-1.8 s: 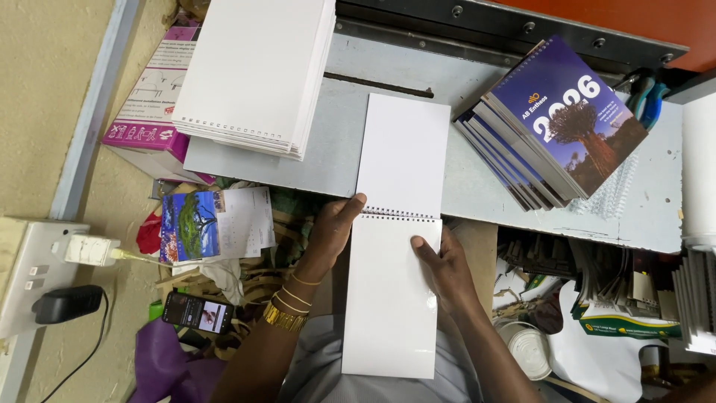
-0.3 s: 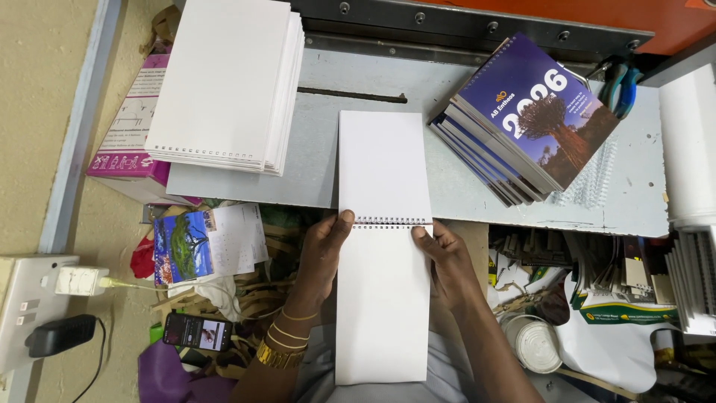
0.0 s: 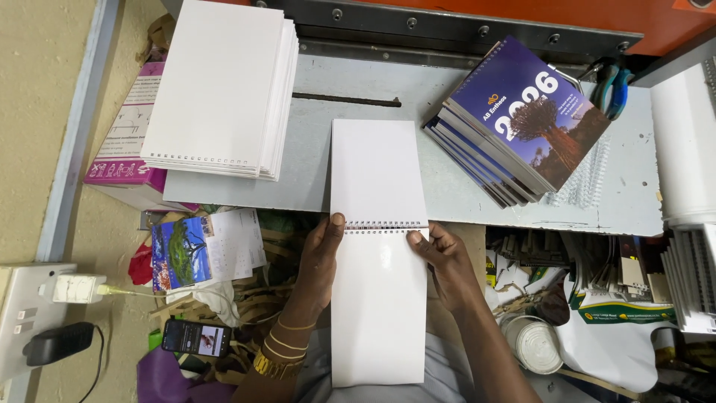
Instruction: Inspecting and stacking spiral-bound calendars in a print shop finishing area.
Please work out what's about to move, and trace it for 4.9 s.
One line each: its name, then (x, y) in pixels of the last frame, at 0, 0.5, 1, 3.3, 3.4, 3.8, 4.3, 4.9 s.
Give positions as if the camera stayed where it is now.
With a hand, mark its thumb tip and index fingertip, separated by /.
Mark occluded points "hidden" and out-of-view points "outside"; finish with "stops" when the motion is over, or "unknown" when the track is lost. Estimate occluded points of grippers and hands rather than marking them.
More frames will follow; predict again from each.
spiral-bound calendar with white backing: (379, 241) (385, 247) (420, 253) outside outside hidden hidden hidden
left hand: (335, 217)/(350, 227) (370, 242)/(372, 228) (415, 289)/(406, 281) (420, 265)/(424, 260) (421, 267)/(424, 261) (412, 270)/(418, 262) (410, 260)/(414, 257) (403, 263)/(407, 258)
right hand: (410, 233)/(405, 234) (419, 244)/(408, 236) (447, 288)/(462, 262) unknown

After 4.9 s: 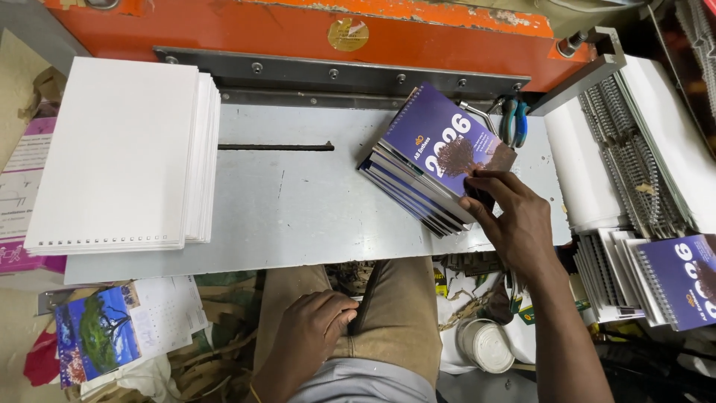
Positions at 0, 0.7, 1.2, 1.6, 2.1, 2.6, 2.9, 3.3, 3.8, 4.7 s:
purple 2026 calendar booklet: hidden hidden (429, 170) (429, 168) (329, 249) (352, 288) (354, 244) (339, 253) (341, 299) (347, 283)
purple 2026 calendar cover sheets: (446, 143) (446, 143) (455, 138) (461, 143) (450, 165) stops
left hand: (352, 313)/(356, 306) (349, 313)/(352, 308) (368, 295)/(375, 281) (446, 206)/(459, 201) (318, 280)/(323, 274) (288, 275)/(282, 253) (297, 267)/(302, 247) (294, 251)/(290, 232) (274, 263)/(299, 238) (276, 245)/(304, 242)
right hand: (462, 200)/(465, 179) (459, 203)/(465, 180) (502, 203)/(485, 170) (496, 245)/(484, 217) (410, 259)/(369, 232) (405, 281)/(389, 260) (396, 249)/(403, 241) (401, 265)/(380, 253) (398, 296)/(403, 323) (402, 276)/(373, 275)

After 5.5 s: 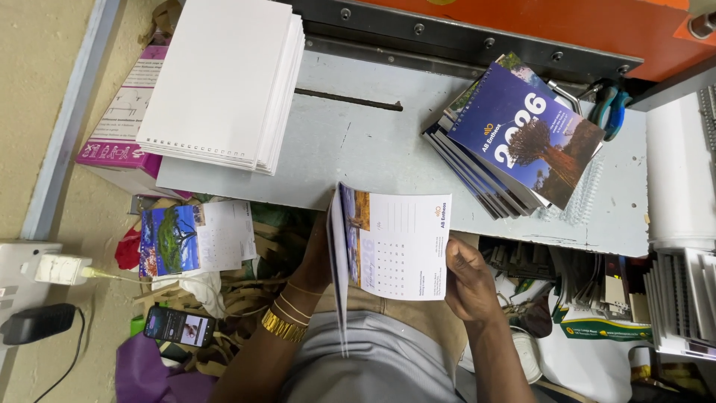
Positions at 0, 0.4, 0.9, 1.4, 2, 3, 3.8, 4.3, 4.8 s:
purple 2026 calendar booklet: (392, 246) (392, 247) (395, 248) (392, 251) (392, 251) (383, 251) (380, 258) (378, 258) (368, 310)
left hand: (335, 181)/(357, 189) (340, 182)/(363, 189) (320, 192)/(338, 196) (319, 193)/(339, 196) (319, 201)/(340, 200) (311, 223)/(337, 218) (322, 233)/(353, 225) (340, 227)/(377, 216) (391, 256)/(402, 238)
right hand: (453, 244)/(426, 238) (453, 246)/(426, 238) (455, 247)/(428, 244) (452, 247)/(428, 250) (453, 248)/(425, 247) (456, 253)/(432, 247) (451, 265)/(422, 230) (458, 263)/(429, 229) (413, 291)/(416, 225)

